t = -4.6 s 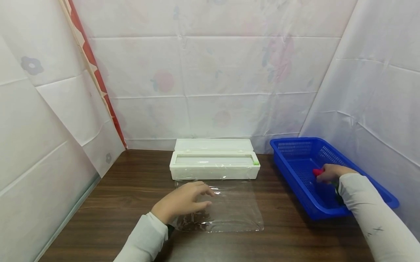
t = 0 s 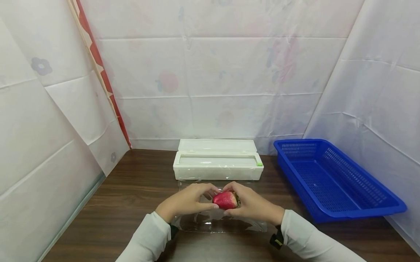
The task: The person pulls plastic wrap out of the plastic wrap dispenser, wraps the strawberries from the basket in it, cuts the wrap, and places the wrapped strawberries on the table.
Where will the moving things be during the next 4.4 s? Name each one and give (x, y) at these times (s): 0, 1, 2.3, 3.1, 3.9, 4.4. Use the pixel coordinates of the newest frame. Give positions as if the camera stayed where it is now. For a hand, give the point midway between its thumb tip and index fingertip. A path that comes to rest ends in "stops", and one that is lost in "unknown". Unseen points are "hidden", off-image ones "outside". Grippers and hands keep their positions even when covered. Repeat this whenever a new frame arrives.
red strawberry: (225, 200) (221, 211) (221, 217) stops
left hand: (214, 202) (211, 213) (209, 219) (207, 218) (192, 226) (193, 232)
right hand: (218, 204) (219, 214) (218, 218) (221, 214) (243, 232) (243, 233)

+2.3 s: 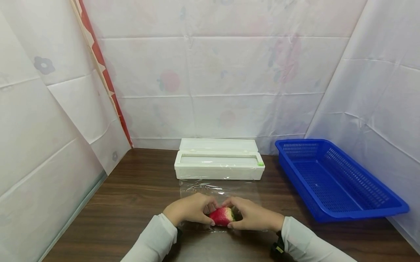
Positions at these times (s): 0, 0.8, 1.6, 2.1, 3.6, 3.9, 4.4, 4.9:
red strawberry: (222, 216) (221, 216) (221, 216) (221, 216) (221, 216) (221, 214) (222, 212) (222, 206)
left hand: (210, 219) (208, 217) (193, 226) (194, 231) (199, 217) (199, 217) (199, 211) (200, 204)
right hand: (219, 217) (222, 213) (244, 232) (244, 233) (237, 218) (233, 217) (231, 209) (230, 202)

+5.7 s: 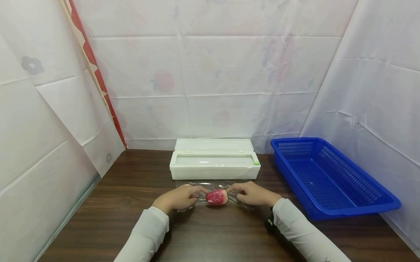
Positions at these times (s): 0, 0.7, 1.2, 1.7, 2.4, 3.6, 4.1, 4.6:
red strawberry: (217, 197) (218, 200) (218, 202) (218, 205) (219, 206) (218, 201) stops
left hand: (196, 197) (193, 199) (193, 201) (194, 203) (215, 207) (213, 201) (213, 199) (212, 198)
right hand: (226, 195) (226, 196) (225, 197) (227, 199) (226, 201) (239, 194) (226, 191) (211, 202)

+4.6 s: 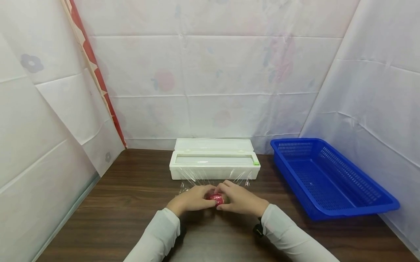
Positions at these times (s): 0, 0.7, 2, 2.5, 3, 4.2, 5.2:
red strawberry: (218, 199) (216, 197) (216, 191) (217, 189) (216, 186) stops
clear plastic wrap sheet: (216, 191) (214, 190) (213, 187) (214, 187) (215, 185) (213, 184) (205, 187)
left hand: (211, 198) (203, 201) (206, 194) (207, 192) (206, 190) (206, 187) (169, 156)
right hand: (211, 202) (210, 199) (210, 189) (212, 184) (211, 189) (213, 185) (213, 185)

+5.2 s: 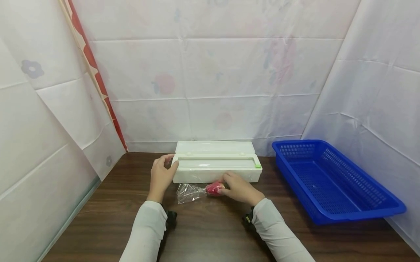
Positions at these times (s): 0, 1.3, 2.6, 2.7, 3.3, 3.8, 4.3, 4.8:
right hand: (214, 188) (214, 184) (250, 167) (250, 168) (248, 169) stops

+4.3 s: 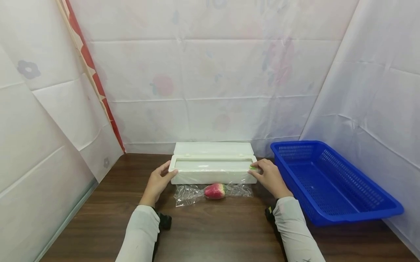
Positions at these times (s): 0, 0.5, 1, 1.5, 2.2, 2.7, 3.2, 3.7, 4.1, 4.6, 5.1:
green slide cutter: (253, 168) (251, 168) (247, 167) (244, 167) (244, 167) (243, 167) (242, 167) (239, 167) (237, 167) (236, 167) (232, 167)
right hand: (245, 170) (244, 170) (241, 170) (239, 171) (234, 167) (234, 170) (233, 170) (232, 170) (231, 170) stops

